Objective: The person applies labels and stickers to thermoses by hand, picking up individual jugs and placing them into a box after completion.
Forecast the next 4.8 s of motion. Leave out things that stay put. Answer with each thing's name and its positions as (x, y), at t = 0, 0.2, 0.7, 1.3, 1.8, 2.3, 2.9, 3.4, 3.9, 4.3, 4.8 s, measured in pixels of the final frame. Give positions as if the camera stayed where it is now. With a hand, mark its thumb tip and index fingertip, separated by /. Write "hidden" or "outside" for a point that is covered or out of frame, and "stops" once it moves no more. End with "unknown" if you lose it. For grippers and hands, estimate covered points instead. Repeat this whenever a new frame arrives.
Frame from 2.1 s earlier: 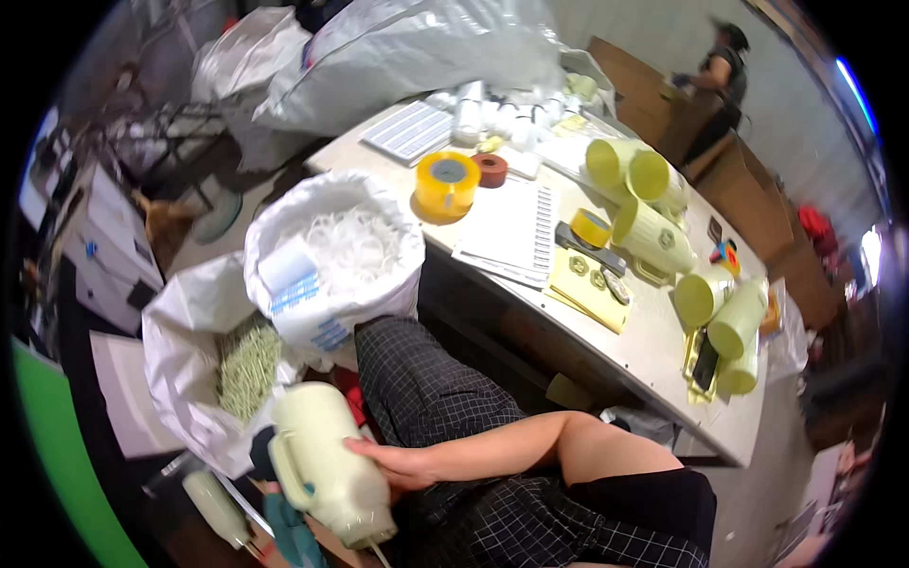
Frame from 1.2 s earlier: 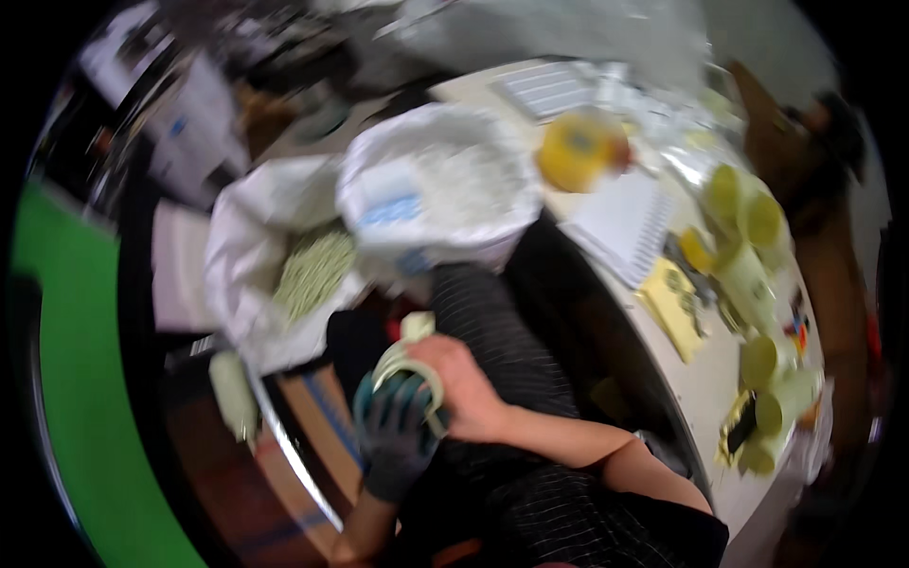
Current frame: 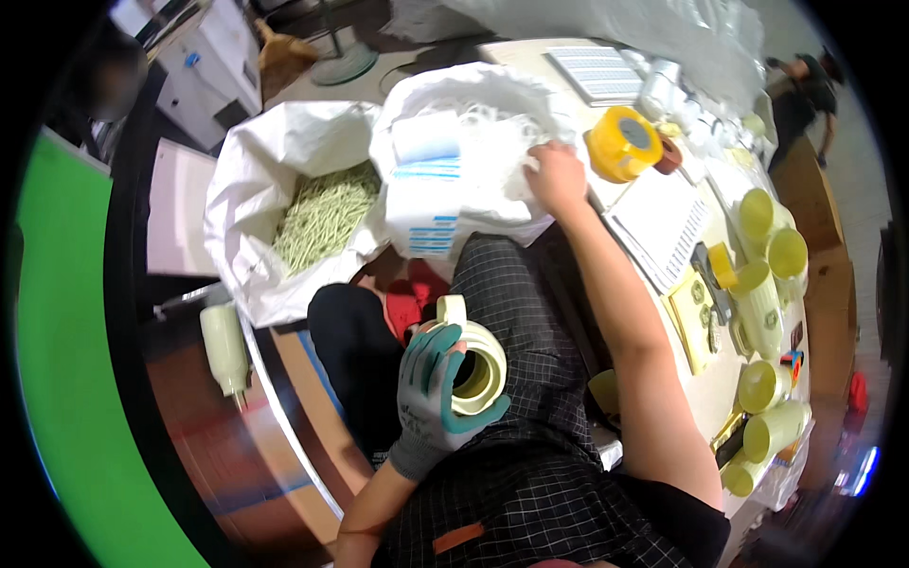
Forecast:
pale green thermos jug: (460, 364) (464, 363) (454, 341) (441, 341) (443, 345) (442, 351) (449, 358) (449, 358) (486, 377) (474, 347) (466, 355)
small blue and white barcode label: hidden hidden hidden hidden hidden hidden hidden hidden (452, 328) (394, 338) (406, 344)
translucent silicone sealing ring: hidden (512, 172) (454, 338) (436, 348) (441, 349) (439, 360) (450, 366) (450, 366) hidden hidden hidden
left hand: (499, 397)/(462, 341) (496, 393)/(461, 340) (467, 379)/(450, 363) (465, 379)/(441, 347) (423, 353)/(412, 344) (416, 361)/(408, 348) (402, 251)/(401, 237) (433, 229)/(428, 216) (448, 338)/(443, 331) (384, 349)/(379, 340) (396, 354)/(391, 347)
right hand: (530, 170)/(533, 165) (513, 172)/(516, 167) (463, 350)/(457, 316) (467, 393)/(463, 365) (458, 399)/(462, 372) (458, 402)/(449, 374) (461, 249)/(463, 226) (445, 234)/(438, 222) (552, 366)/(522, 370) (523, 427)/(545, 344) (518, 427)/(534, 358)

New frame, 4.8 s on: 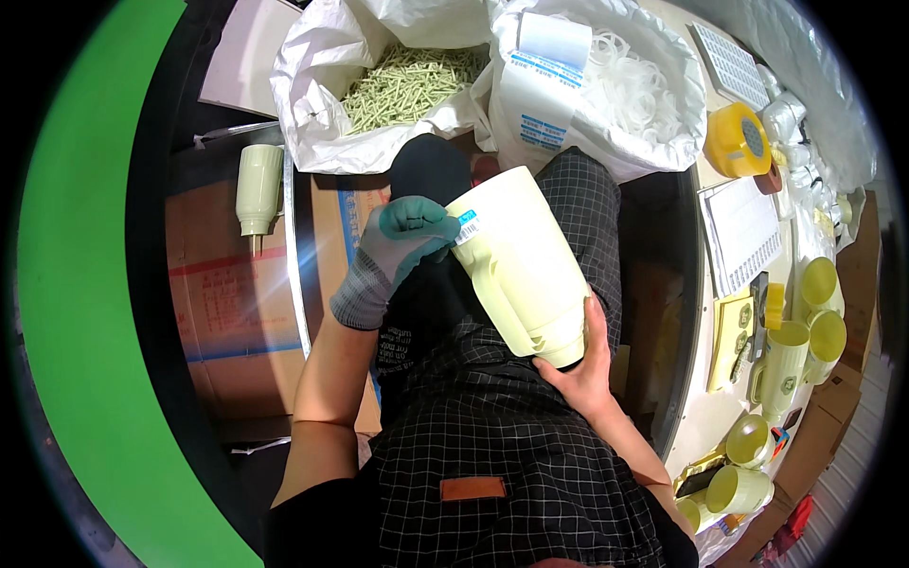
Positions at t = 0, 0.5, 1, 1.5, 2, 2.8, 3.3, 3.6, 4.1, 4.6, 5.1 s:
pale green thermos jug: (521, 263) (572, 280) (544, 271) (609, 282) (609, 282) (609, 282) (609, 282) (609, 282) (609, 282) (514, 252) (513, 255)
small tape-wrapped blade tool: (740, 358) (740, 358) (740, 358) (744, 353) (731, 278) (731, 299) (731, 300) (727, 293) (686, 270) (570, 240) (567, 238)
small clear logo sticker: hidden hidden hidden hidden hidden hidden hidden (717, 275) (654, 255) (532, 249) (529, 253)
left hand: (452, 232)/(448, 223) (452, 267)/(440, 226) (510, 300)/(520, 259) (680, 259)/(708, 238) (692, 251)/(717, 242) (709, 268)/(718, 259) (708, 269)/(718, 259) (703, 274)/(720, 257) (605, 330)/(623, 297) (504, 308)/(508, 285) (524, 316)/(518, 288)
right hand: (537, 361)/(587, 295) (619, 342)/(656, 247) (648, 254)/(666, 237) (735, 357)/(751, 345) (723, 288)/(745, 273) (729, 290)/(731, 298) (727, 290)/(731, 302) (722, 283)/(729, 301) (668, 261)/(676, 273) (543, 249)/(567, 245) (540, 248)/(567, 245)

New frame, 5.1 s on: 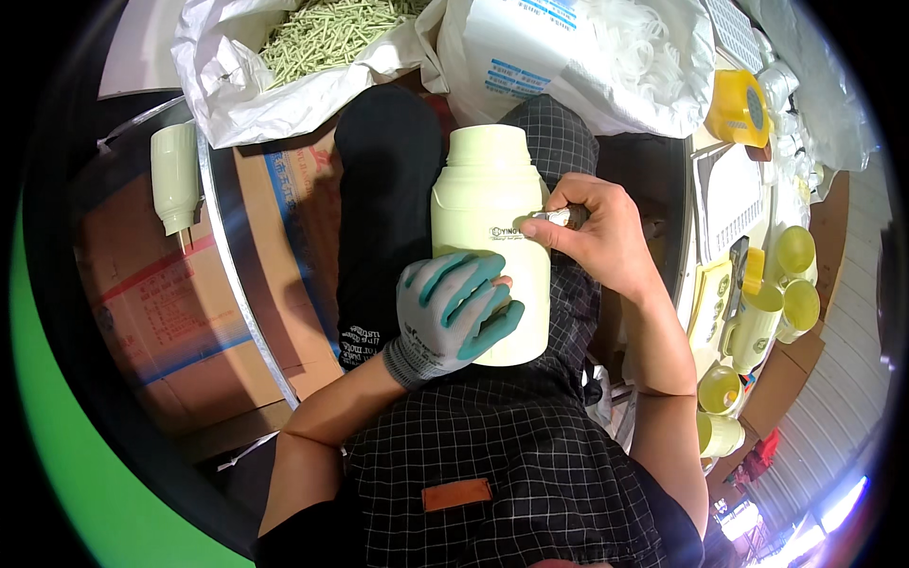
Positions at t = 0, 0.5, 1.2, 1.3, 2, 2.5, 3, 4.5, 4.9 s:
pale green thermos jug: (490, 241) (495, 238) (488, 257) (576, 264) (576, 264) (576, 264) (576, 264) (798, 174) (798, 181)
small tape-wrapped blade tool: (555, 217) (562, 214) (654, 294) (707, 314) (721, 305) (728, 323) (627, 259) hidden hidden
small blue and white barcode label: hidden hidden (501, 308) (542, 312) (542, 312) (542, 312) (542, 312) hidden hidden
green flower-shaped sticker: (724, 285) (724, 285) (724, 285) (724, 285) (724, 285) (736, 279) (460, 195) (844, 204) hidden
left hand: (504, 305)/(498, 280) (504, 296)/(500, 262) (455, 120)/(443, 97) (525, 130)/(545, 78) (663, 302)/(689, 279) (710, 309)/(699, 282) (451, 196)/(441, 194) (353, 206)/(340, 220) (287, 232)/(279, 229)
right hand: (523, 230)/(552, 221) (537, 214)/(580, 205) (651, 283)/(650, 262) (692, 301)/(698, 291) (706, 293)/(714, 285) (703, 301)/(725, 288) (605, 257)/(626, 228) (805, 216)/(832, 224) (733, 212)/(739, 201)

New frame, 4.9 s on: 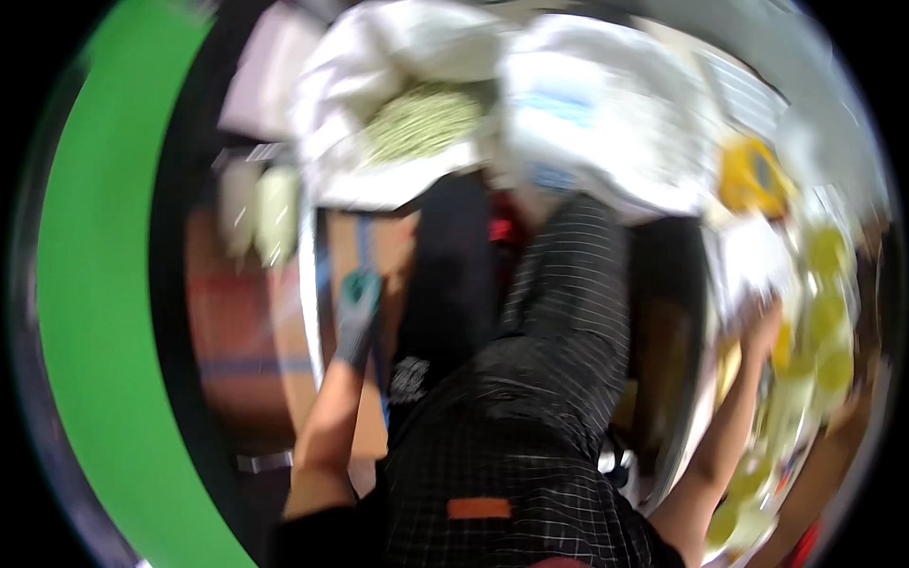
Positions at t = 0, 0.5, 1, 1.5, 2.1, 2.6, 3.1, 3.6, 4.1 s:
pale green thermos jug: (277, 213) (277, 213) (282, 215) (439, 261) (503, 321) (473, 294) (468, 221) (535, 315) (522, 292)
translucent silicone sealing ring: hidden hidden hidden hidden hidden hidden hidden (625, 172) (510, 291)
left hand: (367, 279)/(361, 275) (267, 218)/(266, 228) (271, 208)/(271, 213) (377, 309)/(382, 299) (490, 352)/(487, 324) (479, 328)/(448, 295) (486, 266)/(410, 196) (539, 348)/(521, 282) (518, 331)/(499, 302)
right hand: (762, 292)/(770, 281) (396, 410)/(389, 400) (470, 322)/(445, 306) (436, 356)/(395, 338) (466, 339)/(483, 276) (451, 318)/(453, 254) (553, 210)/(558, 158) (610, 184)/(614, 181) (512, 350)/(526, 314)

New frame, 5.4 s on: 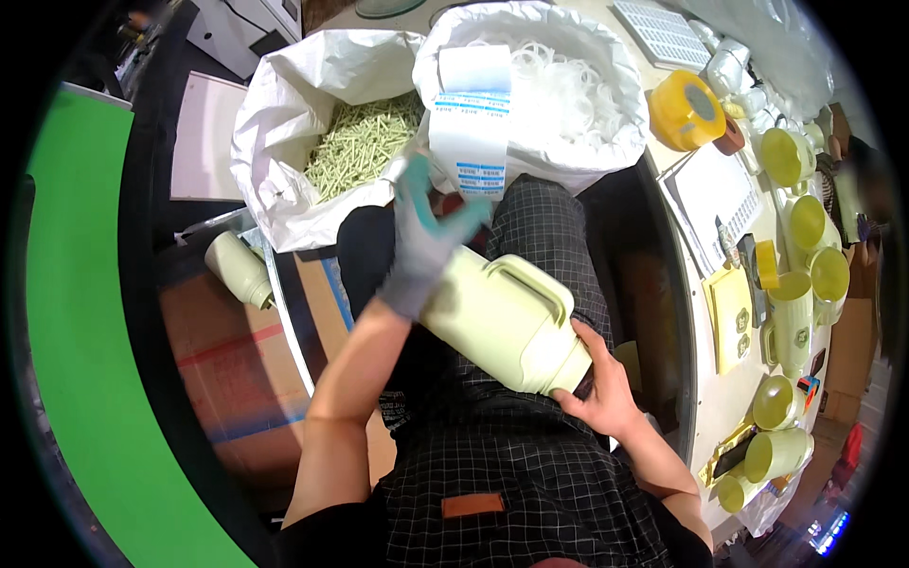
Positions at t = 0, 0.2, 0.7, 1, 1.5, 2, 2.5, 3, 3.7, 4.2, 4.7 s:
pale green thermos jug: (500, 324) (487, 322) (488, 320) (478, 292) (472, 299) (506, 309) (475, 297) (477, 276) (477, 276) (477, 276) (481, 294)
small tape-wrapped blade tool: (727, 246) (727, 246) (727, 246) (727, 246) (727, 246) (727, 246) (727, 246) (734, 269) (719, 274) (629, 270) (532, 302)
small blue and white barcode label: hidden hidden (461, 172) (365, 237) (404, 282) (420, 271) hidden hidden hidden hidden hidden
small clear logo sticker: hidden hidden hidden hidden hidden hidden hidden hidden (710, 248) (604, 241) (494, 285)
left hand: (479, 206)/(438, 163) (468, 176)/(444, 143) (454, 183)/(449, 169) (364, 246)/(354, 241) (396, 287)/(395, 282) (406, 321)/(385, 289) (505, 336)/(503, 292) (666, 304)/(689, 264) (671, 300)/(693, 261) (573, 367)/(581, 343) (488, 346)/(486, 328)
right hand: (553, 401)/(574, 323) (553, 394)/(559, 324) (546, 395)/(561, 304) (526, 383)/(555, 299) (513, 382)/(535, 325) (579, 382)/(585, 260) (563, 231)/(567, 206) (721, 263)/(728, 248) (713, 269)/(717, 255) (614, 278)/(616, 249) (518, 309)/(503, 285)

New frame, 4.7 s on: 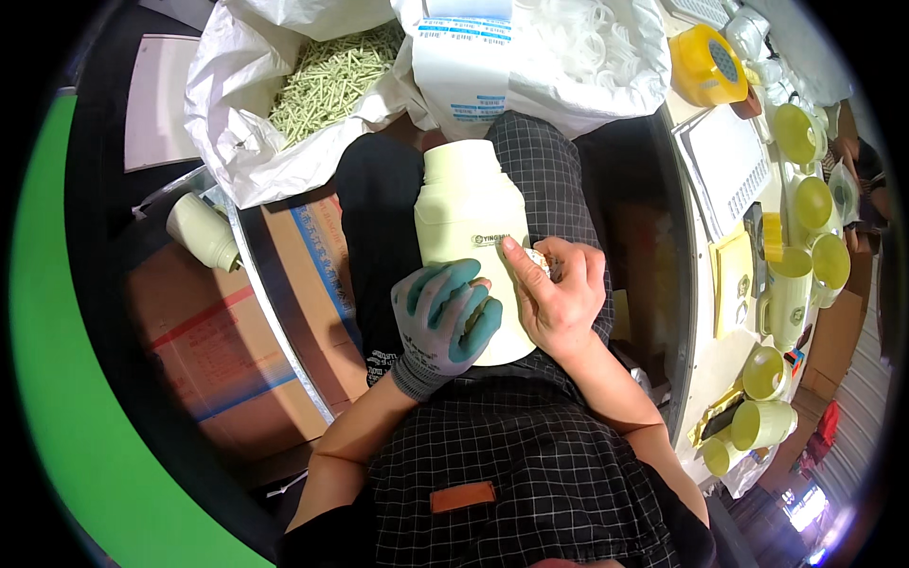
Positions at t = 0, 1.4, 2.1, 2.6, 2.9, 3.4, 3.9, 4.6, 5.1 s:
pale green thermos jug: (473, 247) (474, 254) (490, 239) (490, 239) (490, 239) (490, 239) (474, 249) (477, 249) (483, 256)
small tape-wrapped blade tool: (535, 261) (538, 267) (742, 326) (738, 312) (773, 335) (659, 266) (516, 285) (528, 298) (520, 335)
green flower-shaped sticker: (743, 285) (743, 285) (743, 285) (743, 285) (784, 311) (629, 222) (469, 257) (480, 265) (449, 255)
small clear logo sticker: (490, 240) (460, 234) hidden hidden hidden hidden hidden hidden hidden
left hand: (482, 308)/(481, 289) (432, 216)/(421, 181) (626, 250)/(659, 204) (683, 314)/(712, 289) (686, 316)/(714, 290) (576, 381)/(591, 340) (485, 337)/(462, 292) (471, 330)/(469, 280) (448, 320)/(430, 279)
right hand: (517, 266)/(502, 241) (517, 272)/(524, 235) (728, 313)/(734, 307) (722, 306)/(728, 297) (764, 319)/(775, 308) (631, 270)/(642, 245) (509, 294)/(485, 268) (534, 299)/(515, 272) (505, 339)/(506, 279)

